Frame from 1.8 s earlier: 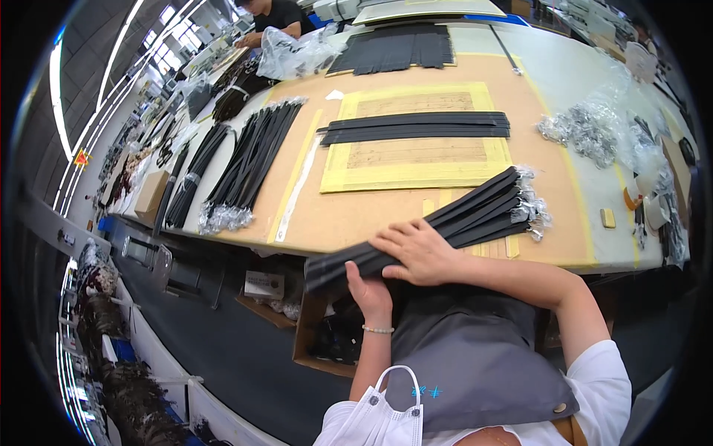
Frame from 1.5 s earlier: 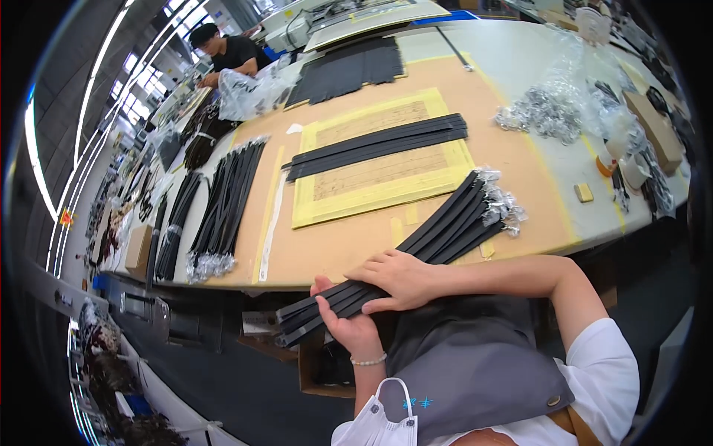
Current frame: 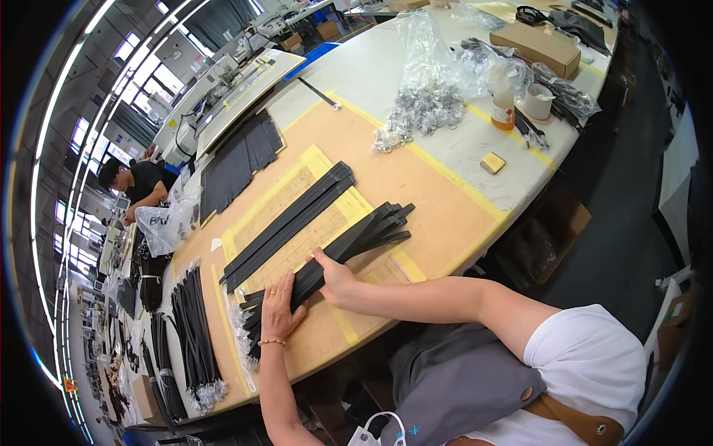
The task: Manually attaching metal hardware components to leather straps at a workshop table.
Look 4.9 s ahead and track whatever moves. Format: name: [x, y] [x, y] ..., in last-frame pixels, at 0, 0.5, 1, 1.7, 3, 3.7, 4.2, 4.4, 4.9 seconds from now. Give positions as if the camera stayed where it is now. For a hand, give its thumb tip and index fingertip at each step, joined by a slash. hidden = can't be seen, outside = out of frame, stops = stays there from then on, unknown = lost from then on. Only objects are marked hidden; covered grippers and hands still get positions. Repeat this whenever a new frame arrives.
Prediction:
plastic-wrapped metal swivel clasp: hidden hidden [386, 150] [419, 174] [384, 230] [393, 237] stops
left hand: [305, 302]/[291, 271] [310, 310]/[302, 281] [318, 311]/[315, 286] [378, 253]/[372, 250] [378, 240]/[369, 232] [390, 250]/[382, 239] stops
right hand: [317, 248]/[309, 256] [382, 166]/[385, 161] [386, 158]/[384, 147] [418, 178]/[411, 182] [385, 214]/[378, 213] [387, 247]/[390, 248] [383, 241]/[394, 245] [384, 242]/[396, 246] [388, 246]/[394, 247]

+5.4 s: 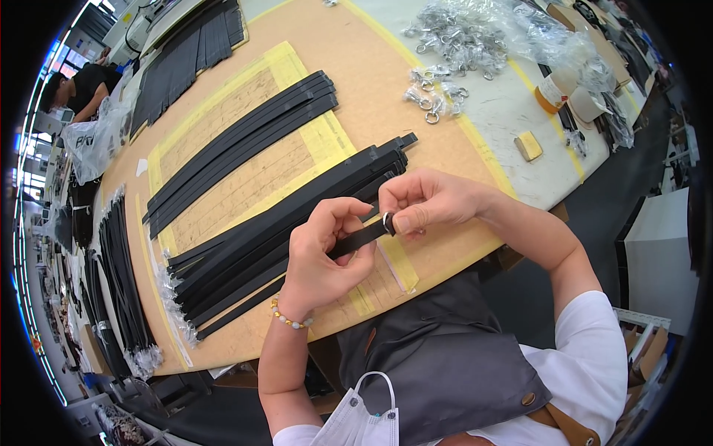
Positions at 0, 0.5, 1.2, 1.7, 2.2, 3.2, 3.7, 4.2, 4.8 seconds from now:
black leather strap: [293, 277] [290, 275] [291, 275] [291, 276] [291, 276] [294, 278] [299, 291] [305, 290] [315, 289]
plastic-wrapped metal swivel clasp: [391, 224] [390, 228] [389, 217] [391, 217] [394, 218] [395, 229] [401, 241] [413, 223] [439, 230]
left hand: [368, 243]/[363, 210] [384, 242]/[378, 216] [380, 237]/[365, 220] [378, 240]/[368, 224] [379, 240]/[373, 218] [383, 248]/[373, 247] [394, 259]/[377, 265] [388, 252]/[381, 260] [368, 210]/[360, 200]
right hand: [390, 228]/[394, 227] [391, 230]/[391, 230] [382, 229]/[388, 232] [383, 229]/[393, 230] [385, 233]/[394, 230] [393, 249]/[400, 237] [399, 260]/[406, 254] [409, 237]/[415, 241] [437, 117]/[428, 109]

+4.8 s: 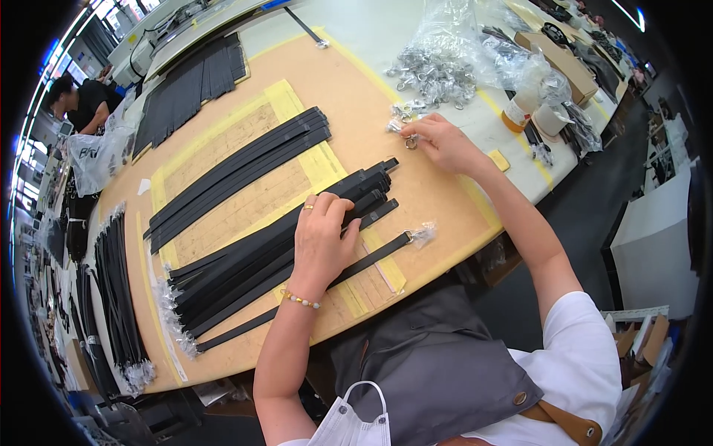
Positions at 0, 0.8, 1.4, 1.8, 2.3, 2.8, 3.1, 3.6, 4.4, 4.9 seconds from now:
black leather strap: hidden [280, 269] [287, 258] [288, 258] [289, 256] [295, 258] [294, 257] [294, 256] [294, 263] [291, 264]
plastic-wrapped metal swivel clasp: [411, 139] [368, 185] [368, 192] [359, 207] [369, 219] [375, 215] [372, 215] [373, 216] stops
left hand: [358, 222]/[351, 213] [349, 213]/[340, 201] [354, 218]/[344, 206] [356, 223]/[347, 211] [366, 237]/[361, 224] stops
right hand: [415, 144]/[406, 138] [374, 175]/[367, 177] [369, 187]/[361, 187] [373, 203]/[357, 198] [376, 223]/[367, 220] [370, 230]/[376, 230] [365, 227]/[375, 231] [367, 229]/[378, 232] [371, 234]/[378, 233] [369, 233]/[382, 239]

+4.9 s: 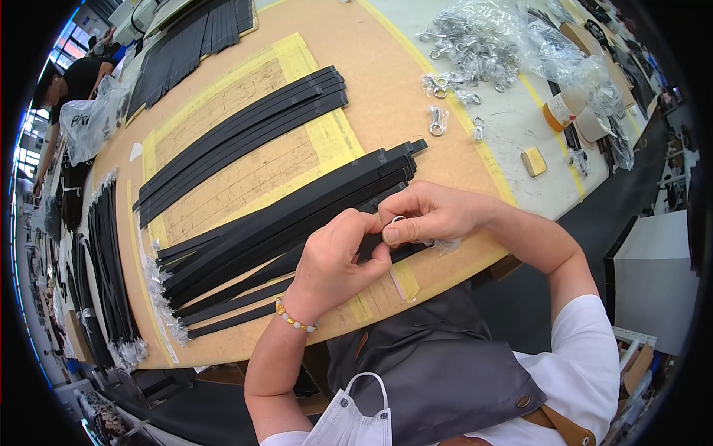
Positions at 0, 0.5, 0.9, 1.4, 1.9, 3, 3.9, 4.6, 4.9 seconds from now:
black leather strap: [290, 284] [292, 281] [287, 283] [258, 298] hidden [317, 303] stops
black leather strap: hidden hidden hidden hidden hidden [302, 256] [303, 266] [296, 272] [299, 273]
plastic-wrapped metal swivel clasp: [399, 221] [401, 225] [392, 227] [383, 231] [395, 251] [443, 273] stops
plastic-wrapped metal swivel clasp: [437, 120] [437, 120] [437, 120] [437, 120] [437, 120] [431, 125] [441, 204] [418, 219] [402, 231]
left hand: [382, 241]/[376, 229] [370, 253]/[371, 218] [383, 245]/[373, 243] [368, 238]/[354, 252] [393, 260]/[372, 279] [395, 257]/[382, 247] [384, 236]/[376, 230] [384, 238]/[377, 216] [391, 241]/[385, 223]
right hand: [387, 237]/[400, 241] [387, 243]/[401, 245] [395, 243]/[400, 235] [380, 242]/[402, 231] [387, 275]/[400, 264] [438, 129]/[434, 121] [449, 195]/[441, 193] [425, 207]/[411, 207] [425, 222]/[403, 209]

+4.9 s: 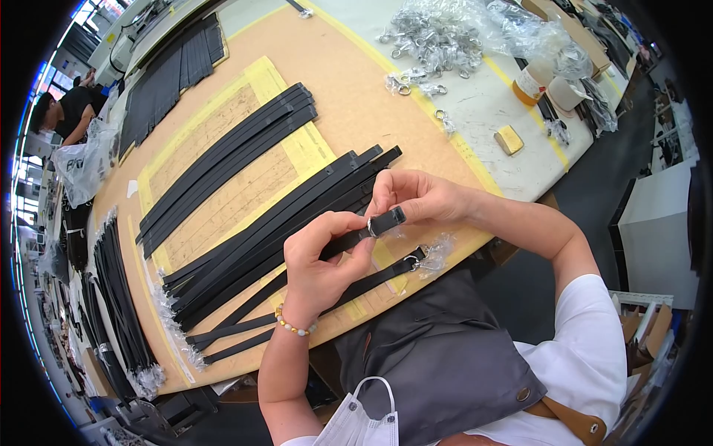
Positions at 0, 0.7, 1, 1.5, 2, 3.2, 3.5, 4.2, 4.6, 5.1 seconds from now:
black leather strap: [285, 278] [290, 274] [289, 277] [288, 277] [289, 277] [294, 286] [294, 291] [293, 299] stops
black leather strap: hidden hidden hidden hidden hidden [294, 272] [294, 272] [294, 272] [281, 280] [281, 279]
plastic-wrapped metal swivel clasp: [374, 226] [387, 224] [386, 220] [385, 218] [390, 220] [392, 238] [396, 248] [414, 236] stops
plastic-wrapped metal swivel clasp: [444, 120] [444, 120] [444, 120] [444, 120] [444, 120] [444, 120] [444, 120] [439, 129] [374, 184] [359, 204]
left hand: [368, 238]/[359, 221] [379, 241]/[373, 227] [373, 243]/[360, 227] [374, 238]/[362, 226] [376, 243]/[366, 228] [378, 255]/[370, 255] [388, 266]/[377, 270] [359, 230]/[347, 226] [342, 219]/[333, 203] [344, 228]/[336, 209]
right hand: [396, 214]/[375, 206] [379, 244]/[379, 237] [375, 232]/[383, 234] [376, 233]/[384, 234] [377, 236]/[384, 237] [391, 261]/[390, 243] [399, 275]/[400, 260] [445, 129]/[449, 119] [380, 188]/[370, 172] [369, 203]/[356, 191]

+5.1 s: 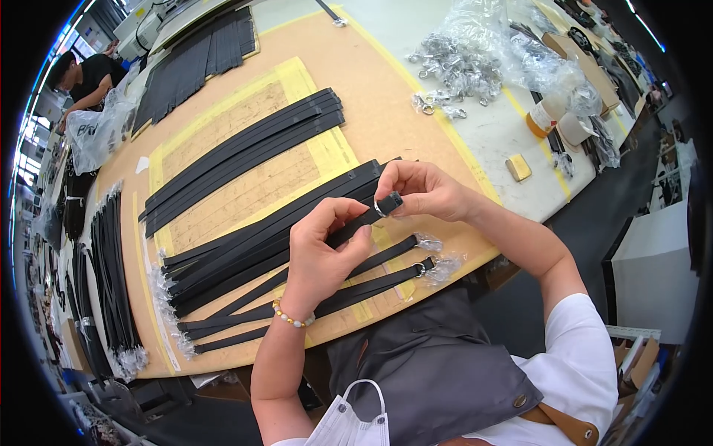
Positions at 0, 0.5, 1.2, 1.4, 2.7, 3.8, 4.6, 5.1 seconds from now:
black leather strap: [289, 274] [293, 272] [296, 280] [295, 283] [285, 288] [275, 279] [282, 282] [292, 283]
plastic-wrapped metal swivel clasp: [382, 209] [392, 232] [397, 217] [396, 217] [393, 220] [397, 226] [404, 228] [399, 222]
left hand: [364, 229]/[359, 210] [375, 244]/[371, 232] [385, 245]/[374, 224] [385, 245]/[372, 227] [382, 244]/[373, 228] [382, 240]/[376, 231] [387, 252]/[383, 237] [361, 248]/[365, 220]
right hand: [392, 208]/[381, 195] [398, 220]/[385, 218] [385, 235]/[389, 237] [382, 234]/[388, 237] [381, 236]/[382, 236] [379, 237]/[379, 248] [386, 242]/[398, 246] [394, 233]/[400, 246]

